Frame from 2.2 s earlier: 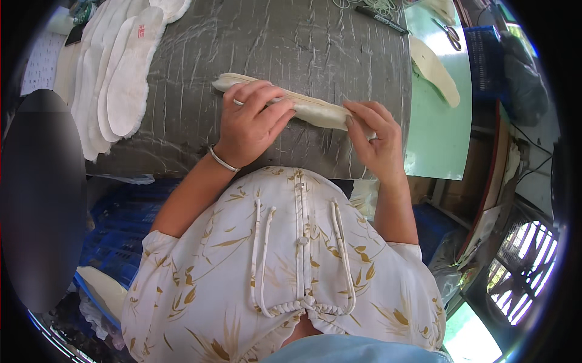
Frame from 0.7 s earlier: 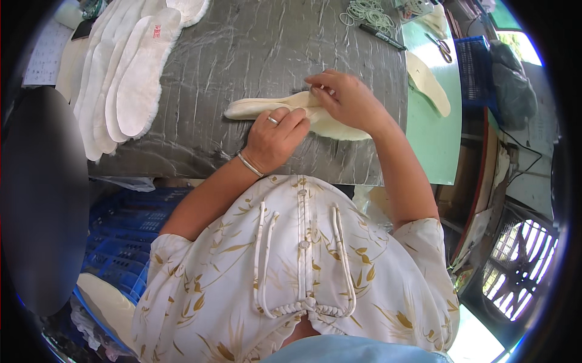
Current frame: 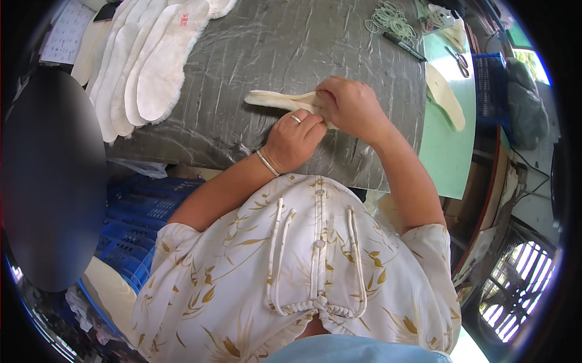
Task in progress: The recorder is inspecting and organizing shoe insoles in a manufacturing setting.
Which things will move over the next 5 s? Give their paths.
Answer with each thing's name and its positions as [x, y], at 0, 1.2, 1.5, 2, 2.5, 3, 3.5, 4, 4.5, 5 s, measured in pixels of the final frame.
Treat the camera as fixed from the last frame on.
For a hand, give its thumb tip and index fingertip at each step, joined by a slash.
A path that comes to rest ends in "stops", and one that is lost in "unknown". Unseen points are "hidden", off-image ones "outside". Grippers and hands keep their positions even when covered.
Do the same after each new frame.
cream fleece-lined layered insole: [314, 107] [327, 115] [329, 116] [328, 117] [328, 120] [329, 134] [330, 145] stops
left hand: [318, 130]/[320, 127] [321, 121]/[325, 117] [321, 119]/[326, 117] [321, 119]/[327, 117] [324, 120]/[328, 117] [325, 124]/[330, 123] [333, 140]/[336, 136] [331, 143]/[337, 140] [332, 143]/[335, 141] [321, 147]/[331, 114]
right hand: [323, 95]/[322, 94] [352, 132]/[356, 126] [356, 135]/[360, 129] [358, 133]/[360, 126] [360, 127]/[364, 124] [361, 136]/[366, 128] [352, 148]/[355, 142] [344, 157]/[346, 136] [345, 150]/[345, 140] [354, 151]/[352, 145]

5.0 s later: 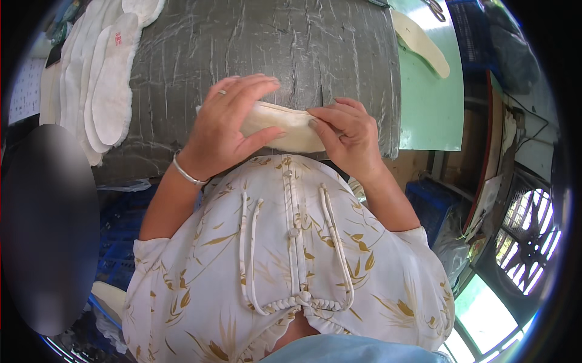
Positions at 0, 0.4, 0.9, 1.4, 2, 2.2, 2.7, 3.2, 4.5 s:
cream fleece-lined layered insole: [284, 126] [283, 128] [279, 128] [266, 120] [257, 124] [249, 129] [239, 111] outside [368, 37]
left hand: [275, 127]/[274, 88] [268, 135]/[270, 109] [268, 131]/[269, 120] [246, 124]/[249, 102] [245, 117]/[251, 109] [248, 126]/[251, 101] [241, 119]/[239, 75] [319, 34]/[308, 2] [282, 65]/[290, 45]
right hand: [316, 123]/[313, 116] [317, 130]/[311, 121] [306, 133]/[302, 113] [311, 121]/[308, 114] [309, 121]/[308, 108] [274, 126]/[275, 102] [300, 103]/[292, 93] [360, 23]/[335, 1] [375, 34]/[351, 9]

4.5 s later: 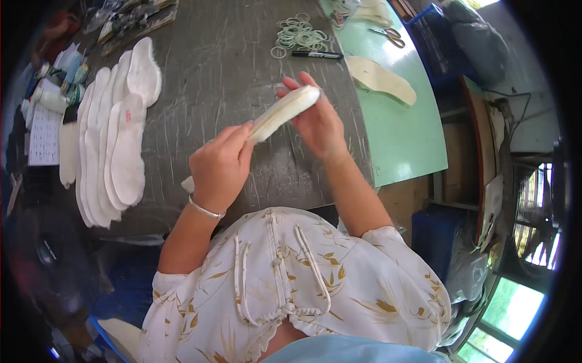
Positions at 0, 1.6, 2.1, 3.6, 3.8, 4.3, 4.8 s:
cream fleece-lined layered insole: [259, 130] [384, 96] [380, 99] stops
white fleece insole with red stamp: [128, 150] [128, 150] [128, 150] [128, 150] [130, 145] [143, 64] [257, 119]
left hand: [250, 140]/[253, 124] [255, 155]/[252, 142] [245, 161]/[233, 143] [125, 213]/[119, 205] [131, 208]/[122, 198] [135, 203]/[124, 196] [135, 205]/[122, 200]
right hand: [319, 94]/[299, 77] [386, 108]/[389, 85] [383, 89]/[384, 76] [151, 206]/[147, 196] [139, 197]/[140, 191] [148, 44]/[153, 37] [326, 140]/[323, 135]

